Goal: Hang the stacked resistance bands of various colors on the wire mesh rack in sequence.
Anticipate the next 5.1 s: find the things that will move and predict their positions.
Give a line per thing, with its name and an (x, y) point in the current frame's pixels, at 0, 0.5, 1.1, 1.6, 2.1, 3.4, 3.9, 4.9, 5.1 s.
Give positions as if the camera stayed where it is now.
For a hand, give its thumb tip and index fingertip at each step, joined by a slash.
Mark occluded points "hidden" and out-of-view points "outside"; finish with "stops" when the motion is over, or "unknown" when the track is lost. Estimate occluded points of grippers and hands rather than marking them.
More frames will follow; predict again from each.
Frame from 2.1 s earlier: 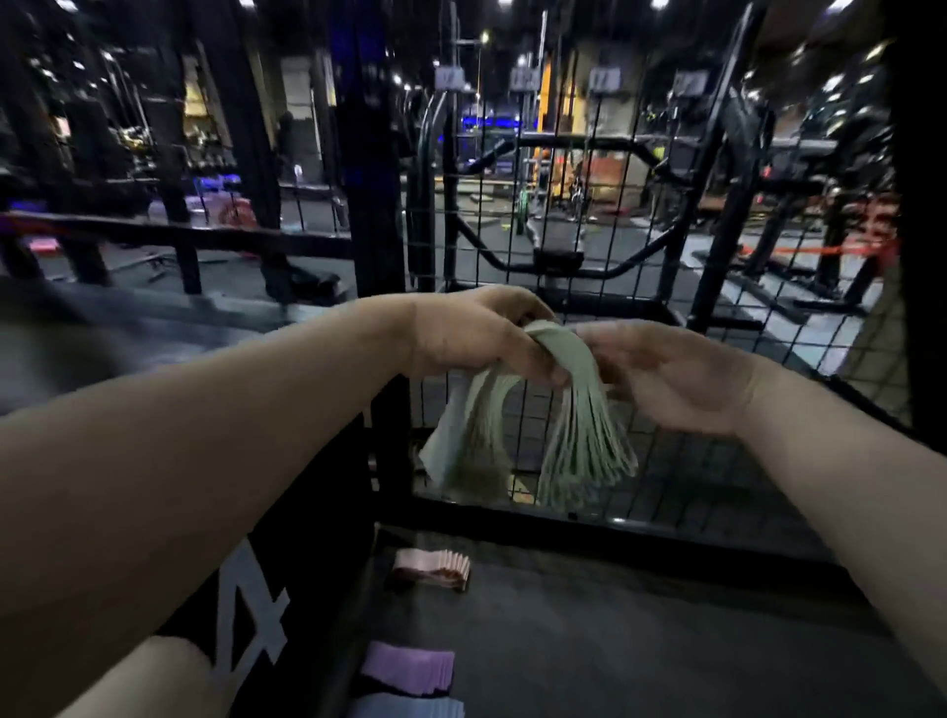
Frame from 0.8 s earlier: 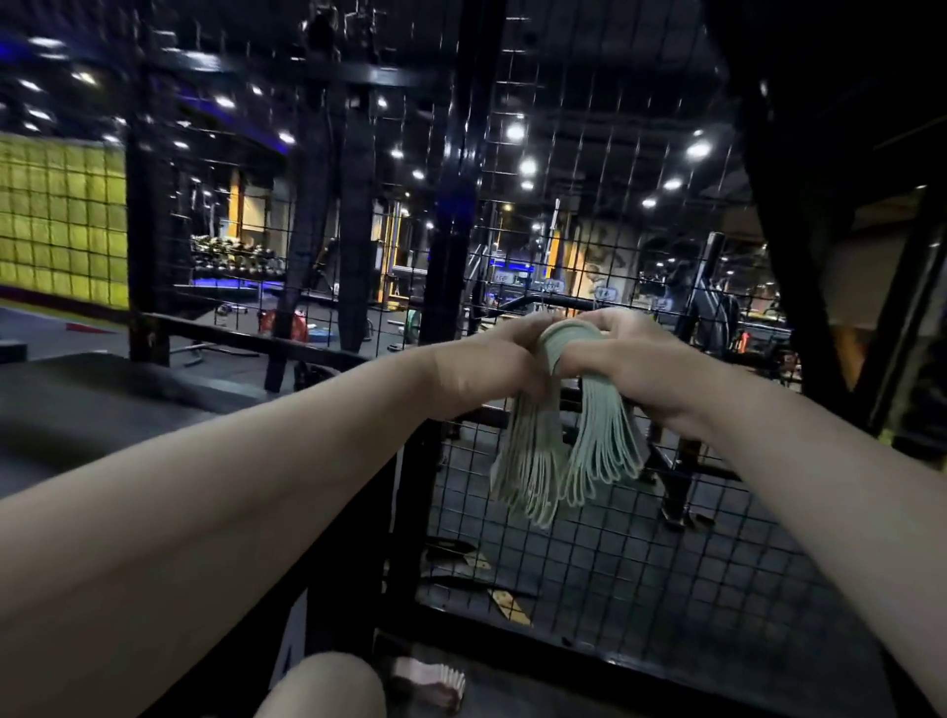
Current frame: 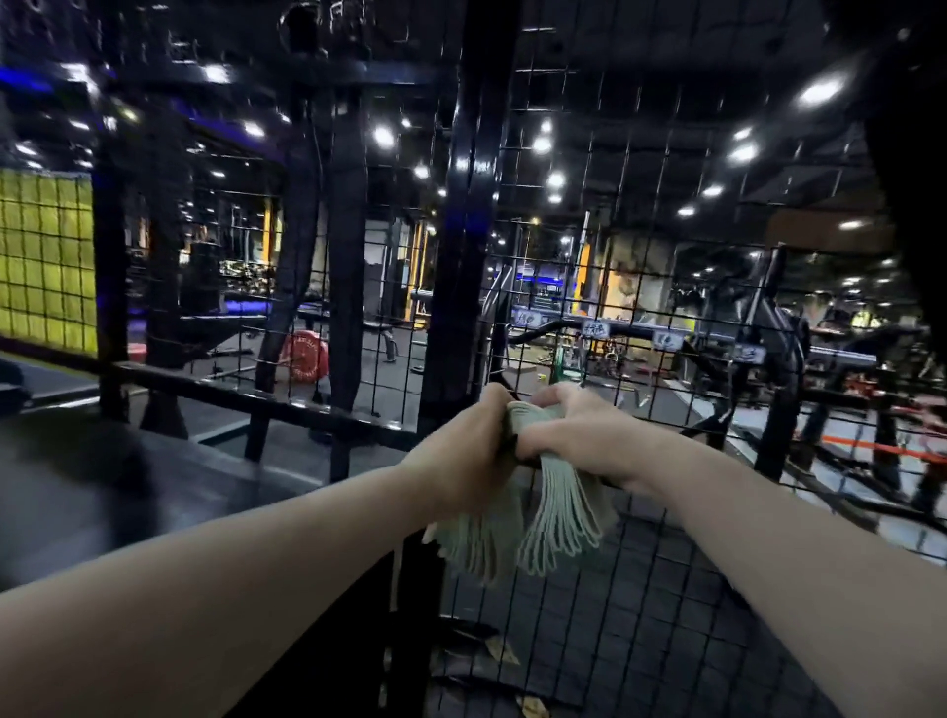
bundle of green resistance bands: (530, 466) (496, 404) (478, 359) (488, 364) (502, 365) (478, 384) (493, 378) (499, 366) (503, 368)
left hand: (519, 440)/(511, 419) (500, 382)/(499, 368) (479, 345)/(478, 341) (490, 348)/(488, 340) (498, 349)/(498, 345) (497, 345)/(500, 343) (485, 354)/(495, 349) (492, 349)/(499, 347) (492, 346)/(498, 346)
right hand: (514, 449)/(528, 399) (504, 392)/(509, 363) (502, 344)/(492, 334) (511, 353)/(500, 347) (506, 358)/(513, 339) (501, 404)/(499, 401) (510, 335)/(514, 333) (504, 397)/(501, 388) (480, 399)/(493, 394)

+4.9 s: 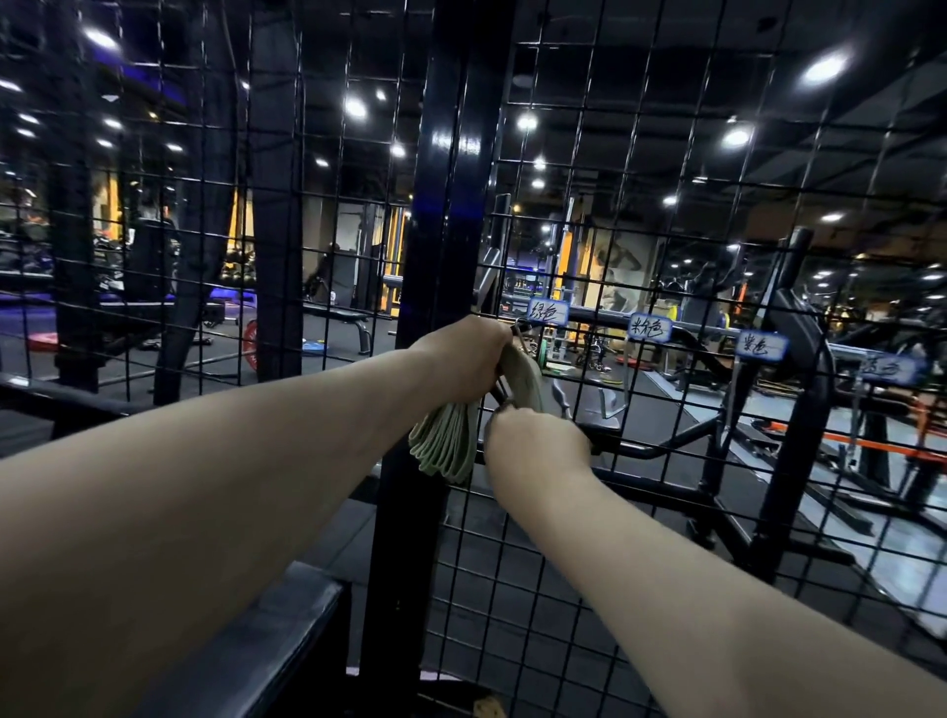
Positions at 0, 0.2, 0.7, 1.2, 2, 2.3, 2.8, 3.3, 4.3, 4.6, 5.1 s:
bundle of green resistance bands: (506, 385) (511, 387) (510, 389) (508, 384) (502, 397) (497, 390) (509, 401) (504, 393) (506, 397) (499, 408) (506, 404)
left hand: (495, 359)/(505, 356) (495, 355)/(504, 354) (490, 358)/(503, 353) (483, 358)/(498, 360) (491, 374)/(500, 362) (486, 373)/(493, 365) (512, 380)/(508, 364) (517, 379)/(524, 372) (516, 381)/(523, 364) (516, 379)/(509, 382) (514, 388)/(517, 373)
right hand: (516, 436)/(510, 419) (476, 436)/(495, 424) unknown

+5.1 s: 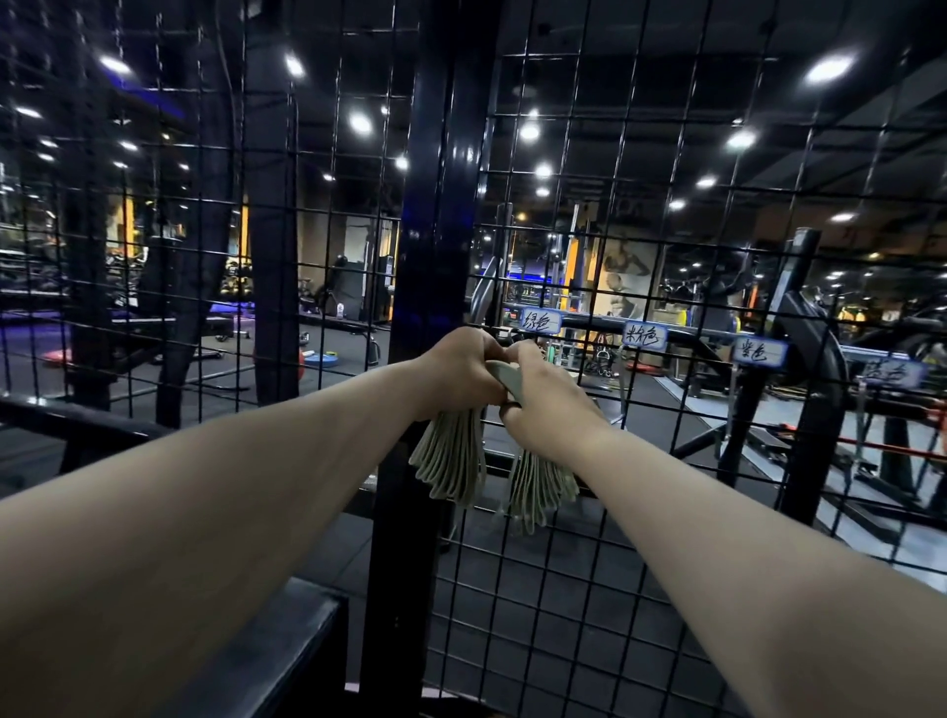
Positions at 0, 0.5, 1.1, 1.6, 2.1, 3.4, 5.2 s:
bundle of green resistance bands: (499, 415) (503, 416) (505, 406) (491, 398) (498, 377) (498, 404) (504, 390)
left hand: (507, 398)/(510, 383) (501, 405)/(504, 377) (508, 393)/(503, 371) (499, 420)/(492, 374) (505, 416)/(510, 398) (489, 390)/(508, 407) (500, 388)/(526, 390)
right hand: (507, 408)/(505, 358) (507, 413)/(509, 404) (515, 402)/(510, 388) (488, 376)/(495, 377) (499, 355)/(503, 352) (507, 394)/(506, 368) (532, 378)/(498, 352)

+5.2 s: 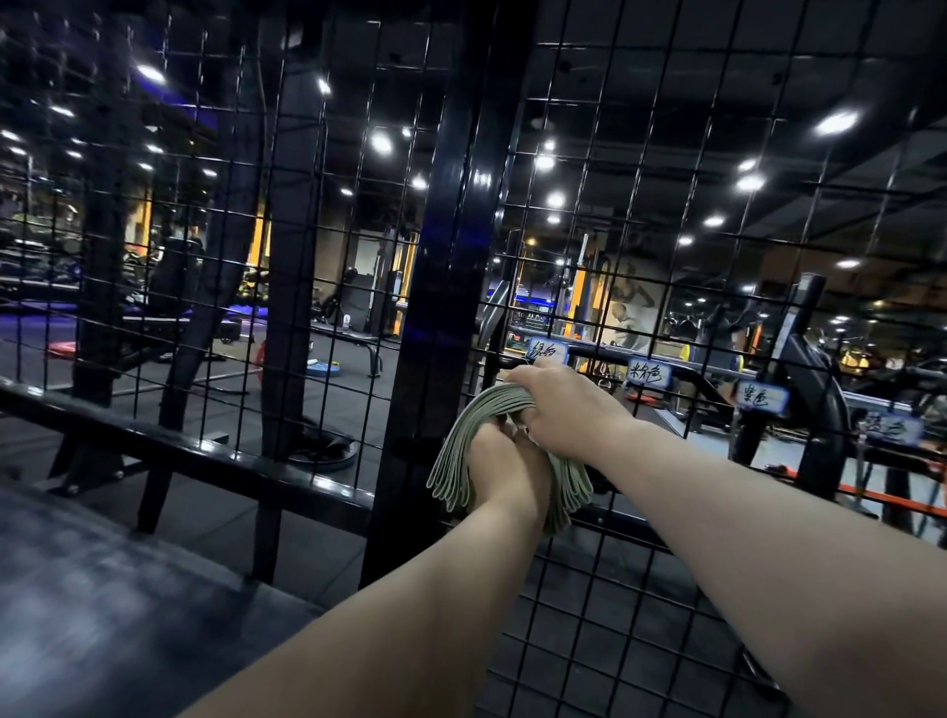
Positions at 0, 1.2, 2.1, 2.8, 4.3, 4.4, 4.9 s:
left hand: (503, 416)/(528, 419) (516, 424)/(515, 416) (521, 423)/(516, 408) (517, 419)/(518, 406) (516, 421)/(514, 430) (520, 418)/(515, 430) (525, 427)/(523, 438)
right hand: (535, 407)/(503, 379) (520, 402)/(492, 370) (523, 412)/(498, 375) (523, 411)/(493, 376) (545, 395)/(515, 368) (550, 400)/(519, 372) (550, 417)/(522, 399)

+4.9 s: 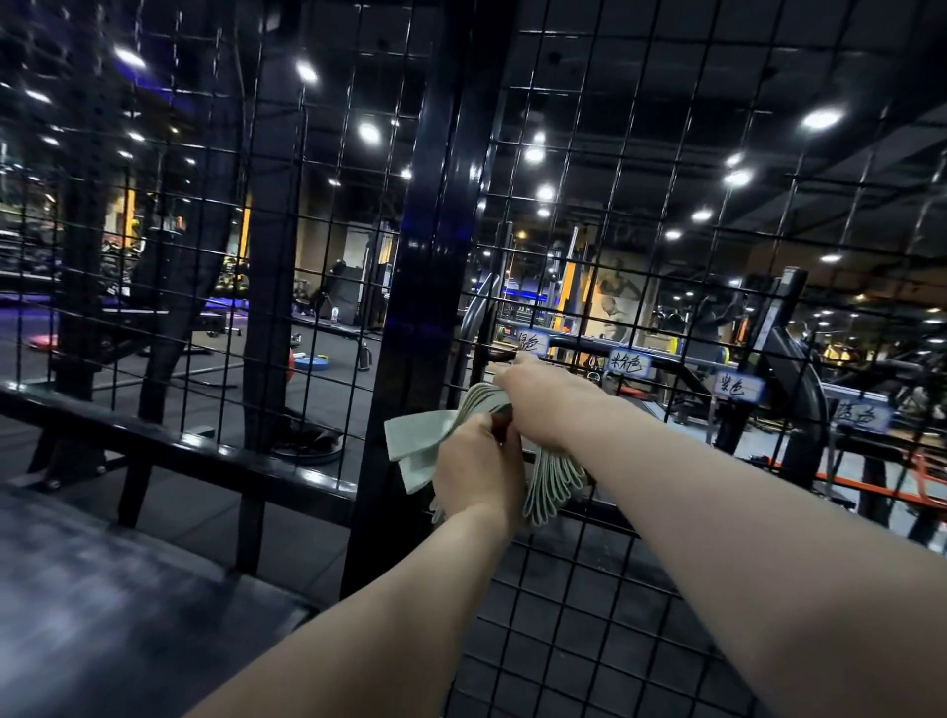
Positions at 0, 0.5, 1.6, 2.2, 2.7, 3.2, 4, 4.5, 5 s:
bundle of green resistance bands: (488, 420) (505, 427) (493, 448) (499, 442) stops
left hand: (507, 417)/(505, 428) (509, 427)/(505, 420) (495, 411)/(490, 427) (502, 441)/(484, 404) (487, 485)/(477, 449) (493, 497)/(487, 476) (482, 503)/(490, 437) (474, 462)/(489, 413) (490, 430)/(485, 387)
right hand: (531, 407)/(505, 390) (528, 408)/(501, 387) (523, 432)/(528, 371) (504, 455)/(533, 386) (501, 498)/(553, 419) (489, 525)/(533, 449) (491, 458)/(535, 415) (510, 420)/(531, 416) (504, 438)/(526, 438)

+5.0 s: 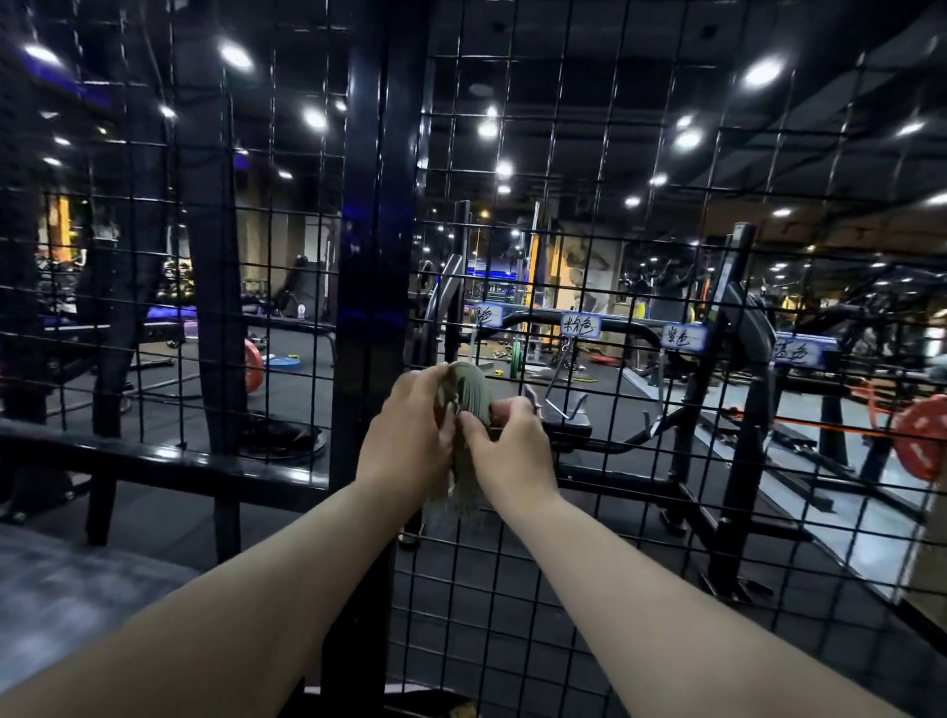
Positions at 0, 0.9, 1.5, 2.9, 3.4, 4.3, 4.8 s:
left hand: (453, 404)/(444, 363) (484, 415)/(455, 365) (478, 435)/(449, 385) (437, 479)/(449, 475) (439, 531)/(434, 545) outside outside
right hand: (467, 410)/(489, 408) (570, 410)/(566, 416) (548, 410)/(556, 415) (480, 481)/(509, 460) (484, 530)/(524, 505) outside outside

